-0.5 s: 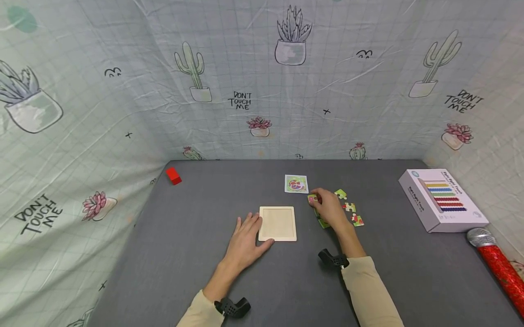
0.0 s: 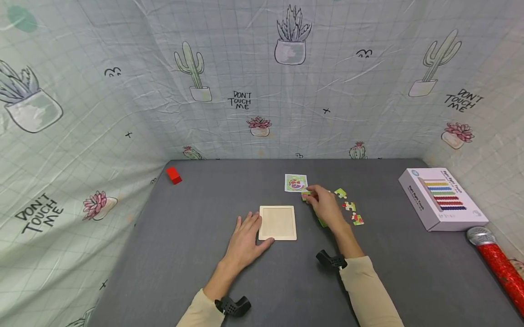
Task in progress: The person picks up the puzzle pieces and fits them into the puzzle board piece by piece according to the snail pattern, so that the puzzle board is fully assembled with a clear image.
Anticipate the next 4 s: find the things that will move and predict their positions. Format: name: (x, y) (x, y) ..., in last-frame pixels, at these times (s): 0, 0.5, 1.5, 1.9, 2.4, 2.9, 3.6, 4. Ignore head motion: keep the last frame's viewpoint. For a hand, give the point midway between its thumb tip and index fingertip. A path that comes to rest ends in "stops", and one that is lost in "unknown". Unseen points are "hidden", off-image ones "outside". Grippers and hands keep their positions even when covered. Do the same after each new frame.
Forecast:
green puzzle piece with pink flower: (306, 195) (290, 200) (272, 212) stops
right hand: (304, 193) (288, 199) (269, 211) stops

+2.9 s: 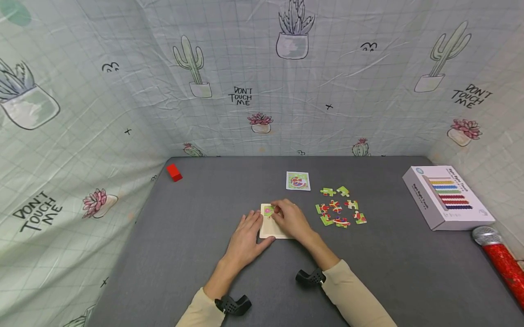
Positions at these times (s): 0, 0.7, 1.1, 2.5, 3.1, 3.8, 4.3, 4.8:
right hand: (270, 210) (270, 210) (270, 210) (300, 190) (316, 186) (328, 188) (330, 191) (330, 193)

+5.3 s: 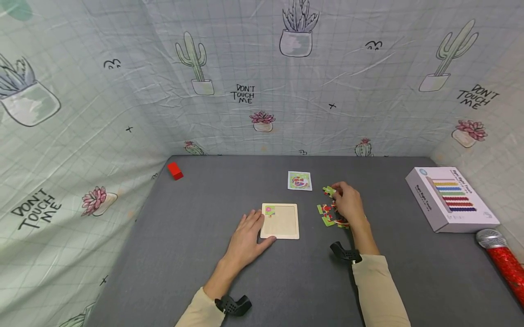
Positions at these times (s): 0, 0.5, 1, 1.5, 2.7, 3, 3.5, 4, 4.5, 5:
green edge puzzle piece: (329, 191) (320, 185) (303, 190) (289, 197) (278, 208) stops
right hand: (332, 190) (322, 187) (306, 191) (294, 198) (282, 206) (281, 207) (281, 207) (278, 211) stops

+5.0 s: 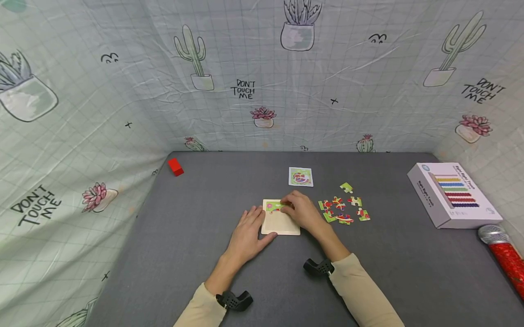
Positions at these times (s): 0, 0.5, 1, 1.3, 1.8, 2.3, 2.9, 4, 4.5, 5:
green corner puzzle piece: (346, 187) (346, 187) (346, 187) (346, 187) (346, 187) (346, 187) (348, 186) (349, 186) (342, 182) (329, 182)
right hand: (279, 207) (282, 201) (303, 187) (316, 182) (334, 180) (347, 184) (349, 187) (350, 184) (343, 178) (329, 179)

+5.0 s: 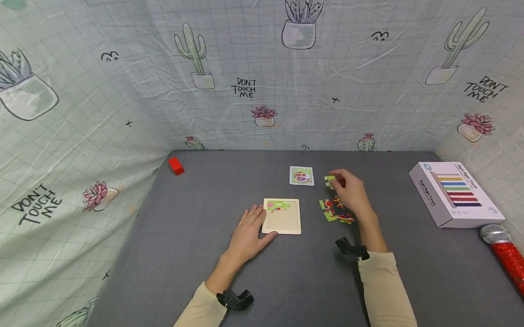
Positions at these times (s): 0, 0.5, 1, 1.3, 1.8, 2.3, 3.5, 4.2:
green corner puzzle piece: (330, 181) (316, 186) (303, 191) (296, 195) (292, 199) (291, 201) stops
right hand: (330, 178) (315, 182) (303, 188) (297, 193) (292, 198) (291, 200) (291, 203) (288, 205)

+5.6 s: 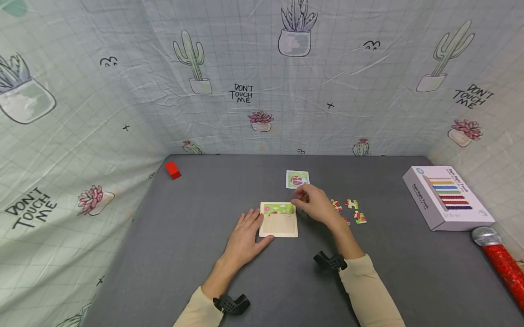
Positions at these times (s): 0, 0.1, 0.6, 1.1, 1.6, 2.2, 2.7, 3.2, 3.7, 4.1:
right hand: (292, 199) (295, 197) (308, 193) (315, 197) (318, 201) stops

